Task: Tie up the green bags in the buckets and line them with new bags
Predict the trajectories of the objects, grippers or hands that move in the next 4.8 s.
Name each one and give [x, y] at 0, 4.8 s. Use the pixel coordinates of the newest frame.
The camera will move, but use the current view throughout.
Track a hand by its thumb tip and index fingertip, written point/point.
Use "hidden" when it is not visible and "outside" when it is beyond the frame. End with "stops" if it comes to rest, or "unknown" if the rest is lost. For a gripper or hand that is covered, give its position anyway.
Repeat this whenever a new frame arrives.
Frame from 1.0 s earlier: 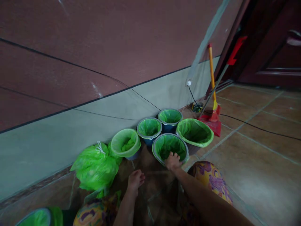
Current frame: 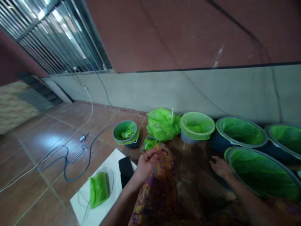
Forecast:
green drawstring bag: [127, 132] [197, 150]
left hand: [160, 156]/[159, 154] [179, 148]/[179, 148]

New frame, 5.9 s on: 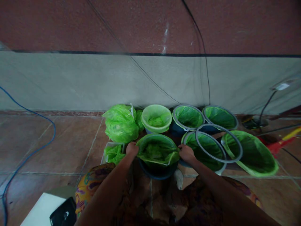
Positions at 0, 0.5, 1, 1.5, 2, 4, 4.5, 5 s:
left hand: [137, 147]/[139, 145] [137, 133]/[134, 133] [144, 140]/[145, 138] [137, 133]/[140, 127] [135, 140]/[136, 141] unknown
right hand: [180, 152]/[177, 149] [180, 135]/[179, 139] [172, 140]/[169, 138] [178, 131]/[175, 127] [179, 131]/[176, 132] [193, 139]/[191, 138] [166, 149]/[162, 144] [172, 134]/[169, 134]

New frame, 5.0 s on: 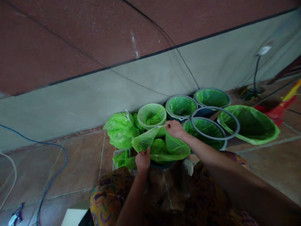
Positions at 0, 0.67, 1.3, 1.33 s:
left hand: [148, 148]/[149, 157] [141, 145]/[138, 146] [151, 149]/[149, 149] [151, 149]/[149, 150]

